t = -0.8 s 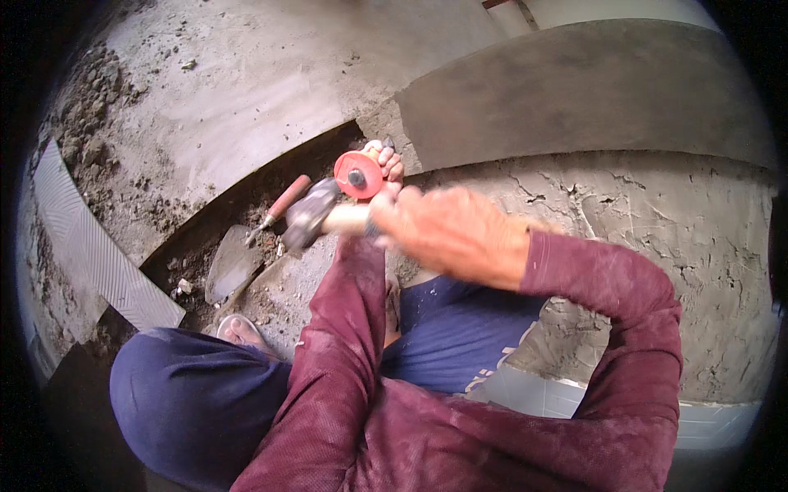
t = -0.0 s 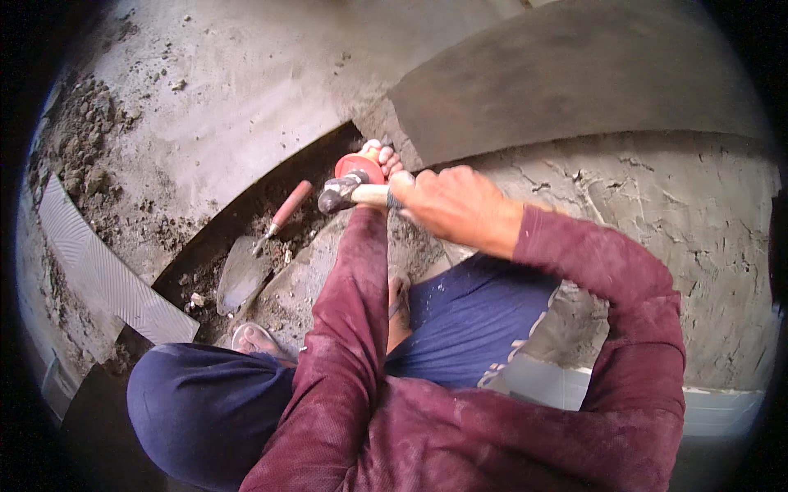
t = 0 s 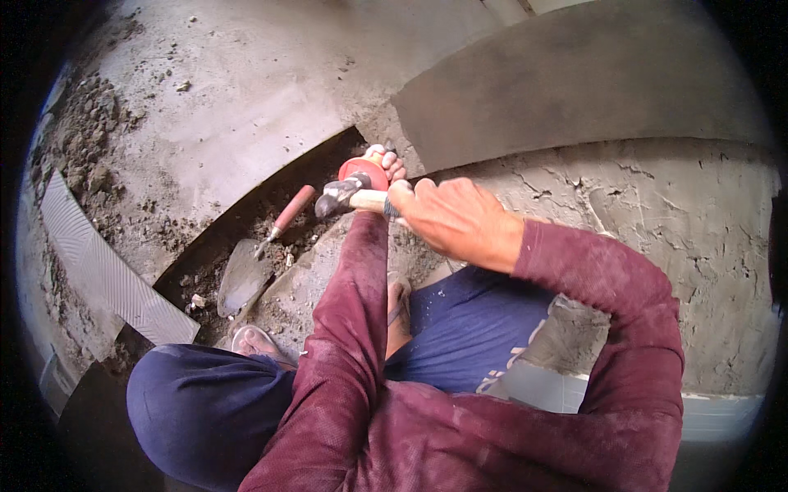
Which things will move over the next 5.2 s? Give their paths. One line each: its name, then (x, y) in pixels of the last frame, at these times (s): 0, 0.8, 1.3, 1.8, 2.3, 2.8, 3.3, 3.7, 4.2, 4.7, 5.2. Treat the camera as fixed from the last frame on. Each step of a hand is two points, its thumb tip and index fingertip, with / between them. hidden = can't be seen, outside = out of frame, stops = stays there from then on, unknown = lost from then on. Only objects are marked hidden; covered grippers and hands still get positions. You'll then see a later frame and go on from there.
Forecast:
ball-peen hammer with wooden handle: (382, 202) (399, 185) (455, 161) (371, 243) (348, 256) (361, 204) (353, 198) (393, 273) (448, 287) (454, 306) (458, 296)
chisel with orange hand guard: (369, 167) (375, 161) (324, 150) (334, 148) (336, 153) (332, 150) (355, 161) (307, 156) (205, 105) stops
broken concrete chunk: hidden hidden hidden hidden hidden hidden (366, 131) (366, 131) (366, 131) (241, 86) hidden
left hand: (370, 146)/(378, 152) (368, 146)/(376, 146) (328, 139)/(351, 129) (349, 133)/(371, 126) (352, 133)/(373, 127) (361, 129)/(368, 132) (373, 149)/(385, 151) (306, 170)/(304, 130) (361, 149)/(353, 102) (256, 101)/(231, 95) (377, 141)/(349, 150)
right hand: (413, 219)/(409, 199) (424, 201)/(429, 179) (456, 202)/(460, 163) (400, 269)/(389, 225) (389, 267)/(371, 234) (391, 201)/(386, 193) (385, 210)/(392, 189) (428, 281)/(412, 258) (470, 292)/(462, 280) (478, 311)/(471, 298) (478, 301)/(481, 292)

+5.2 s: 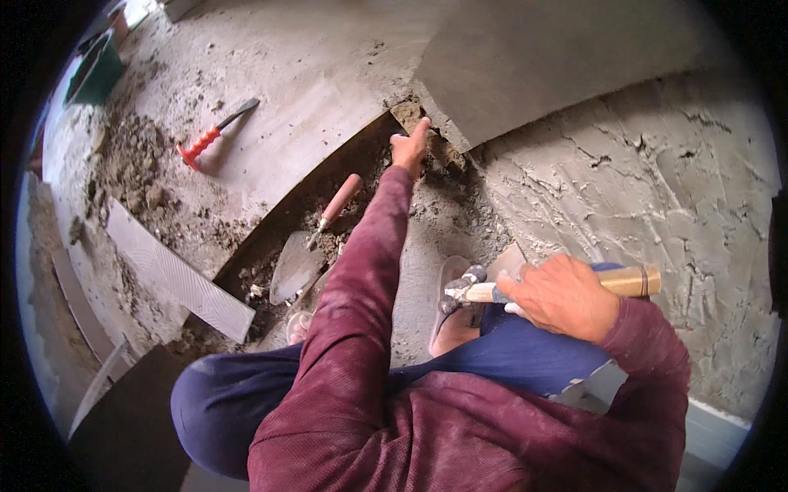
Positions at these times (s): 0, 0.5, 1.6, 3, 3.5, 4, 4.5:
ball-peen hammer with wooden handle: (499, 293) (491, 306) (487, 299) (466, 295) (445, 293) (428, 291) (419, 296)
chisel with orange hand guard: (214, 132) (214, 132) (214, 132) (440, 195) (432, 189) (445, 189) (440, 183)
long broken concrete chunk: (441, 151) (301, 146) hidden hidden hidden hidden hidden
brownish concrete chunk: (406, 116) (406, 116) (146, 152) hidden hidden hidden hidden
left hand: (424, 122)/(401, 135) (286, 128)/(291, 118) (206, 121)/(172, 135) (444, 164)/(453, 180) (438, 168)/(467, 166) (446, 167)/(470, 164) (442, 162)/(470, 159)
right hand: (522, 300)/(526, 290) (514, 314)/(516, 299) (509, 307)/(503, 292) (500, 318)/(480, 277) (481, 311)/(456, 272) (467, 311)/(438, 269) (455, 314)/(429, 274)

